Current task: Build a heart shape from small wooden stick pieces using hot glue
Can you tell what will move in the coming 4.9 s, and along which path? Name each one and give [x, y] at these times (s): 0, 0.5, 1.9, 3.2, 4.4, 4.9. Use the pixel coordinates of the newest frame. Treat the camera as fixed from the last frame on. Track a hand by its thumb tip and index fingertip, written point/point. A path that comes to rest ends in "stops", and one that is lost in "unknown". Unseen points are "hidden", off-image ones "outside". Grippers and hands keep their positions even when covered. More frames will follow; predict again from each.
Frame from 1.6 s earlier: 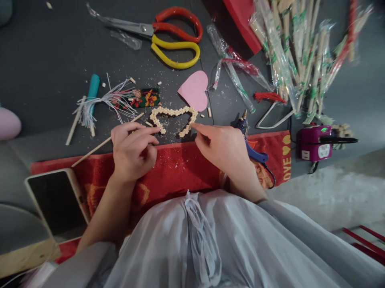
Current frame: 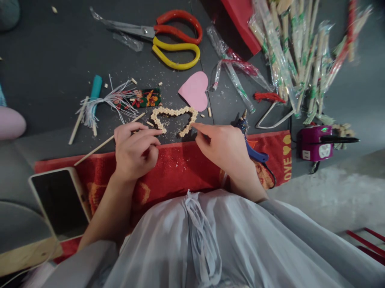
right hand: [202, 134]/[192, 127] [202, 134]/[191, 127] [201, 135]/[190, 129] [201, 138]/[190, 133] stops

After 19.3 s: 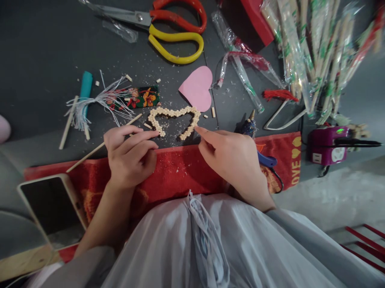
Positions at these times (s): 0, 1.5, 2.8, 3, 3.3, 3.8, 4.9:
heart outline of glued wooden stick pieces: [174, 114] [174, 114] [174, 114] [174, 114] [174, 114] [174, 114] [180, 128]
left hand: [151, 148]/[157, 152] [151, 148]/[158, 151] [150, 149]/[157, 152] [148, 148]/[157, 145] [142, 140]/[148, 138] [143, 121]/[149, 116] [174, 142]/[169, 159]
right hand: [206, 139]/[195, 128] [206, 140]/[195, 129] [205, 139]/[194, 129] [206, 139]/[194, 129] [204, 138]/[194, 134] [166, 139]/[174, 137] [183, 154]/[183, 154]

